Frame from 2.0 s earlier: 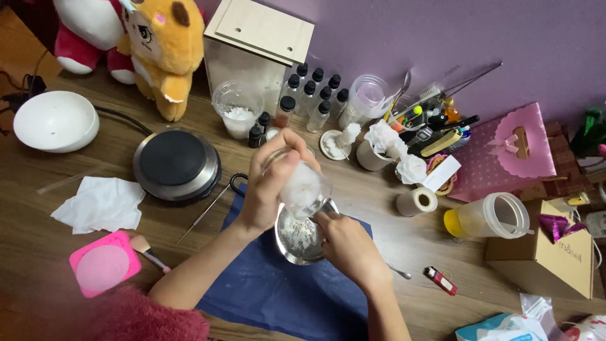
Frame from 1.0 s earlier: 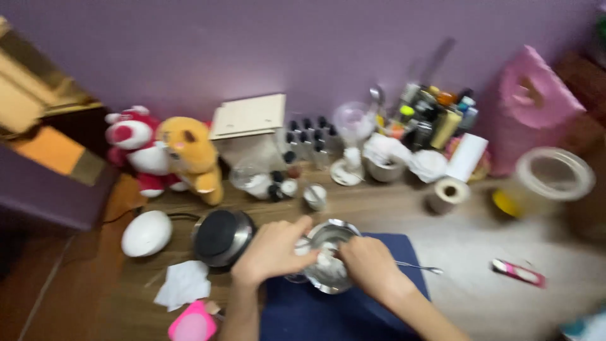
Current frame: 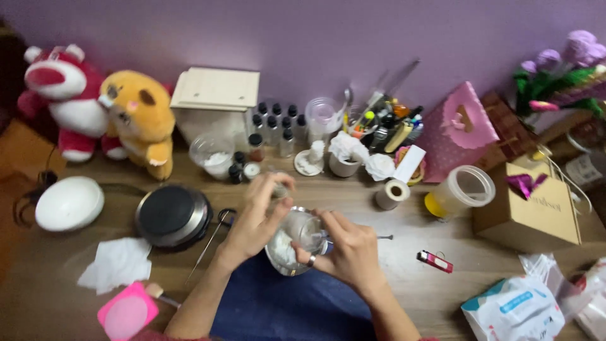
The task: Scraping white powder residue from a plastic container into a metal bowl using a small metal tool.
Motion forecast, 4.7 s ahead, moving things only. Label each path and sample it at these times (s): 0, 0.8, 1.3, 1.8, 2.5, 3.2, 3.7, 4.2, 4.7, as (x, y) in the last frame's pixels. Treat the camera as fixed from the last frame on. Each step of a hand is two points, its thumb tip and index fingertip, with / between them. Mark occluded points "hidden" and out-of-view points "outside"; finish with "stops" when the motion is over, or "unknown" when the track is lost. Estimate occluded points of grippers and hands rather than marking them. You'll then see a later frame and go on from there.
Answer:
clear jar with white residue: (308, 232) (297, 238) (302, 240) (307, 219) (255, 193) (272, 201) (263, 196) (253, 194) (249, 212)
thin double-ended metal spatula: (381, 238) (381, 238) (381, 238) (381, 240) (381, 244) (357, 255) (349, 218) (342, 225) (334, 234)
left hand: (290, 200)/(294, 190) (378, 263)/(368, 266) unknown
right hand: (293, 246)/(313, 216) (284, 250)/(307, 228) (289, 252)/(309, 226) (303, 235)/(318, 204) (328, 221)/(315, 204) (360, 210)/(349, 192) (370, 189)/(363, 177) (310, 186)/(318, 195) (324, 231)/(320, 223)

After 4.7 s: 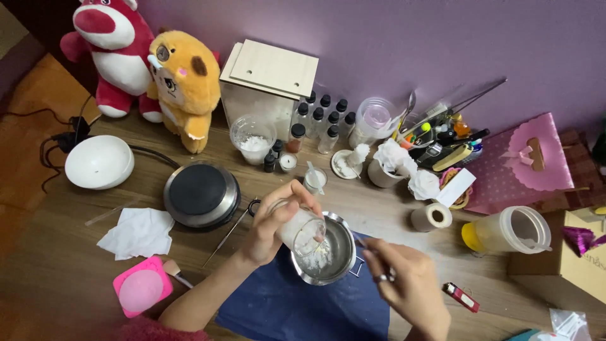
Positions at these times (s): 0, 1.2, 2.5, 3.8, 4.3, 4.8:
thin double-ended metal spatula: (371, 257) (347, 265) (347, 260) (349, 264) (343, 252) (343, 253)
left hand: (297, 207)/(308, 208) (293, 211)/(307, 216) (285, 189)/(303, 210) (304, 197)/(313, 220) (302, 190)/(310, 213) (301, 193)/(305, 214)
right hand: (366, 255)/(362, 244) (351, 266)/(348, 250) (363, 263)/(352, 253) (376, 276)/(355, 256) (364, 263)/(350, 249) (362, 262)/(346, 246)

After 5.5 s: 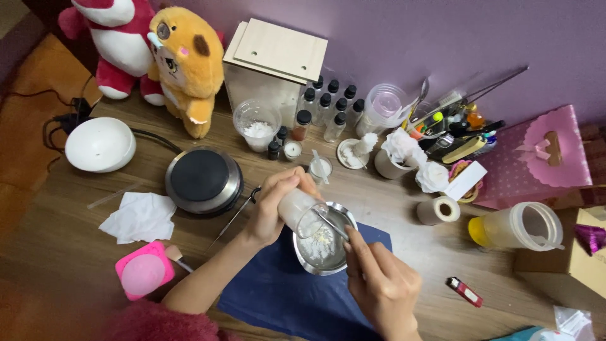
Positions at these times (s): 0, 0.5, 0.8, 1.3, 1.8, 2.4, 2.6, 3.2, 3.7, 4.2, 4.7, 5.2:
clear jar with white residue: (301, 212) (299, 207) (299, 207) (305, 210) (303, 210) (302, 202) (304, 203) (306, 201) (309, 210) (303, 223) (313, 249) (318, 247)
thin double-ended metal spatula: (345, 235) (355, 232) (353, 236) (358, 235) (364, 243) (362, 245) (367, 244) (368, 243) (358, 242) (378, 255) (379, 241) (387, 238)
left hand: (298, 178)/(309, 199) (297, 181)/(313, 196) (297, 179)/(312, 196) (303, 186)/(317, 197) (303, 189)/(316, 197) (300, 188)/(312, 184) (299, 190)/(313, 185) (305, 185)/(315, 182) (310, 187)/(319, 195) (299, 181)/(316, 204) (341, 232)/(345, 219) (342, 224)/(345, 228)
right hand: (352, 244)/(349, 227) (366, 235)/(364, 226) (360, 239)/(358, 231) (364, 239)/(366, 228) (370, 244)/(372, 236) (365, 246)/(369, 238) (372, 246)/(376, 239) (369, 243)/(376, 241) (360, 241)/(367, 238) (378, 255)/(382, 259) (399, 246)/(386, 237) (406, 245)/(394, 235)

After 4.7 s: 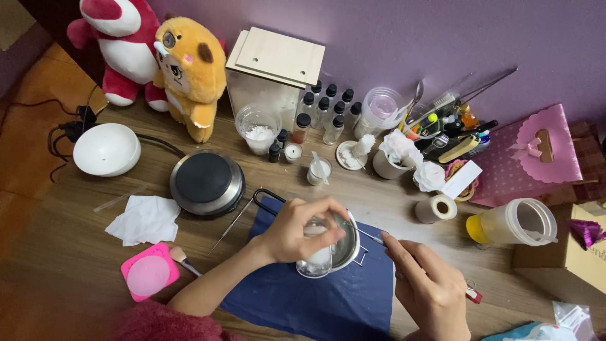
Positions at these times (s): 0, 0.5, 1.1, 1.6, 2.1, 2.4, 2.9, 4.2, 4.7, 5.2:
clear jar with white residue: (315, 250) (320, 247) (307, 191) (301, 202) (317, 200) (315, 203) (315, 209) (304, 226) (308, 233) (306, 226)
thin double-ended metal spatula: (380, 241) (387, 238) (360, 243) (358, 242) (362, 236) (362, 241) (354, 249) (354, 260) (348, 265) (341, 251)
left hand: (343, 233)/(346, 220) (343, 225)/(346, 229) (304, 166)/(307, 173) (299, 164)/(301, 180) (316, 189)/(321, 180) (326, 225)/(326, 183) (326, 217)/(325, 198) (310, 209)/(317, 214) (310, 214)/(321, 226) (306, 209)/(314, 214)
right hand: (399, 246)/(386, 236) (406, 244)/(393, 235) (371, 248)/(363, 236) (368, 245)/(361, 237) (372, 243)/(367, 233) (369, 248)/(366, 235) (363, 252)/(358, 240) (369, 261)/(356, 250) (374, 280)/(352, 258) (351, 256)/(344, 248)

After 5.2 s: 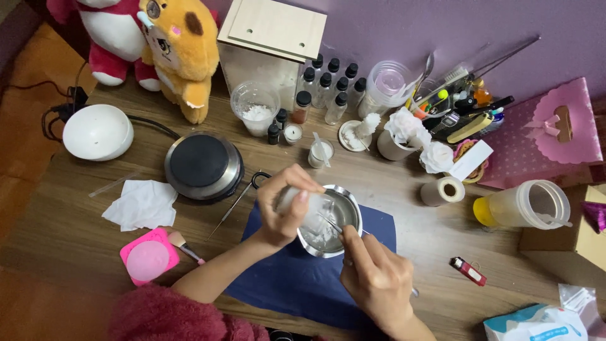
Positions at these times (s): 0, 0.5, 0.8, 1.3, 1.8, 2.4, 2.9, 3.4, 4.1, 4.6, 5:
clear jar with white residue: (305, 208) (293, 195) (293, 195) (298, 198) (300, 199) (311, 213) (317, 215) (318, 211) (310, 210) (310, 204) (299, 190)
thin double-ended metal spatula: (342, 234) (345, 229) (362, 221) (415, 229) (372, 226) (364, 252) (364, 255) (355, 255) (348, 242) (347, 230) (367, 234)
left hand: (305, 191)/(314, 196) (280, 167)/(295, 176) (282, 167)/(296, 175) (290, 169)/(303, 178) (294, 173)/(307, 183) (313, 191)/(323, 200) (320, 194)/(328, 205) (316, 184)/(327, 200) (309, 180)/(314, 197) (298, 173)/(315, 188) (285, 162)/(298, 173)
right hand: (352, 238)/(346, 231) (350, 232)/(344, 224) (395, 230)/(363, 216) (361, 223)/(399, 243) (379, 232)/(370, 224) (372, 246)/(345, 229) (373, 256)/(345, 228) (359, 253)/(343, 225) (362, 244)/(334, 221) (360, 231)/(335, 210) (366, 225)/(355, 211)

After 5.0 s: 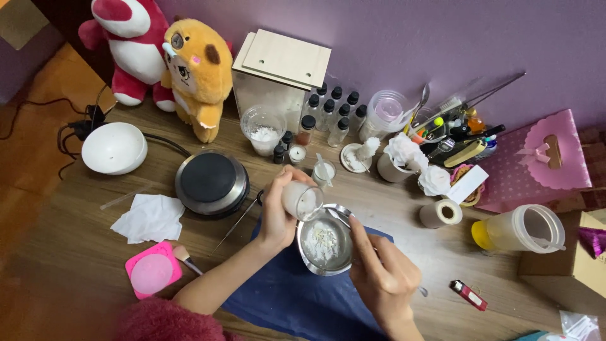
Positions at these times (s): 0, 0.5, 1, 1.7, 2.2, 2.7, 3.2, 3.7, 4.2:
clear jar with white residue: (302, 200) (311, 215) (310, 215) (312, 224) (313, 238) (300, 215) (301, 221) (306, 227) (301, 212)
thin double-ended metal spatula: (365, 241) (386, 260) (367, 260) (366, 264) (366, 267) (346, 263) (347, 255) (343, 256) (340, 251)
left hand: (289, 173)/(302, 184) (307, 186)/(317, 198) (309, 186)/(319, 201) (311, 206)/(324, 208) (316, 225)/(324, 223) (287, 195)/(307, 199) (298, 192)/(312, 207) (302, 196)/(315, 212) (284, 174)/(308, 195)
right hand: (364, 232)/(353, 219) (379, 252)/(373, 246) (358, 255)/(355, 246) (355, 256)/(350, 244) (349, 258)/(348, 248) (367, 266)/(350, 250) (366, 262)/(348, 244) (370, 270)/(343, 245) (366, 263)/(341, 239)

